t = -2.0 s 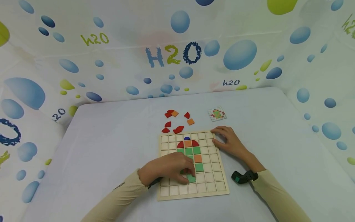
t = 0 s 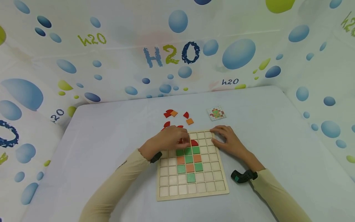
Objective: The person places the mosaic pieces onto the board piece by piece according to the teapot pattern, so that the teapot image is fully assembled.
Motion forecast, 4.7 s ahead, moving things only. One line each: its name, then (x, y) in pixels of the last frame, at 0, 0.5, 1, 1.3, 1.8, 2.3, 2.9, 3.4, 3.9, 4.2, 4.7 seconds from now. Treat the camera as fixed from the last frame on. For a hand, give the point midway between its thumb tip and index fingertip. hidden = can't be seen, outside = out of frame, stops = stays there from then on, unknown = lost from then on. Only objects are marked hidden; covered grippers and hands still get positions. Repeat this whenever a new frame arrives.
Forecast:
orange square tile: (190, 121) (190, 121) (190, 121) (190, 121) (190, 122) (190, 123) (190, 125) (189, 129) (192, 135) (193, 140) (195, 147)
left hand: (184, 145) (184, 135) (183, 127) (185, 124) (186, 124) (186, 124) (186, 126) (185, 129) (188, 136) (189, 140) (192, 148)

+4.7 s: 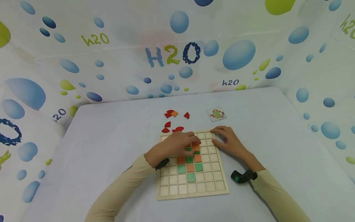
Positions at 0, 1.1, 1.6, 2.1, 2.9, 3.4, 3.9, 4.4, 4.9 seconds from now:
orange square tile: (196, 146) (199, 176) stops
left hand: (192, 148) (195, 177) (196, 179) (195, 174) (187, 150) (179, 134) (174, 124) (172, 118) (172, 117)

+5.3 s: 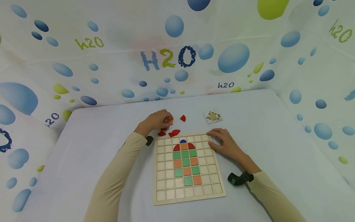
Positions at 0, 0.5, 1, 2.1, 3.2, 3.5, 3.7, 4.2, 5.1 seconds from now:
orange square tile: (170, 122) (170, 125) (171, 131) (176, 155) (178, 182) stops
left hand: (167, 123) (166, 126) (169, 132) (172, 155) (174, 185) (175, 184) (175, 184) (176, 174) (169, 142)

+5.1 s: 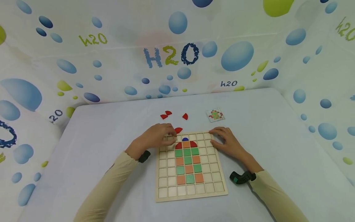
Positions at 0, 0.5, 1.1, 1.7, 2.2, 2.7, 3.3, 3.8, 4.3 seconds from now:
red quarter-circle tile: (173, 132) (173, 132) (175, 132) (178, 133) (183, 138) (191, 144) (201, 151) (203, 152) (204, 152)
left hand: (171, 140) (170, 134) (171, 134) (173, 135) (180, 138) (187, 144) (197, 152) (200, 154) (200, 155)

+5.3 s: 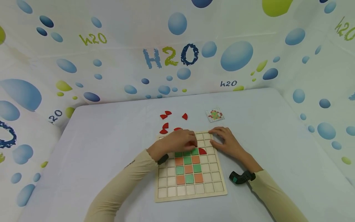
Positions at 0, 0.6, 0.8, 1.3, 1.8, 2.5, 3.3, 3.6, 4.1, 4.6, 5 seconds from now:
red quarter-circle tile: (178, 129) (178, 129) (178, 129) (178, 129) (178, 128) (179, 128) (184, 130) (187, 134) (192, 142) (198, 147) (204, 152)
left hand: (191, 148) (179, 135) (175, 131) (173, 130) (174, 130) (174, 129) (180, 131) (183, 135) (188, 142) (195, 146) (201, 151)

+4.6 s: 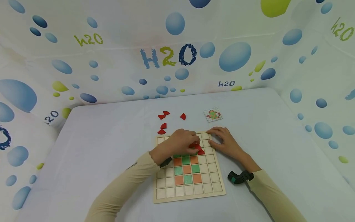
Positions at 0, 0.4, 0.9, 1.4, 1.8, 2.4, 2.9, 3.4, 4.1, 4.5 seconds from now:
red quarter-circle tile: (197, 147) (203, 153) (208, 158) stops
left hand: (193, 147) (199, 152) (203, 157) (204, 160) (205, 161) (204, 160) (196, 152) (184, 143) (168, 132) (164, 128)

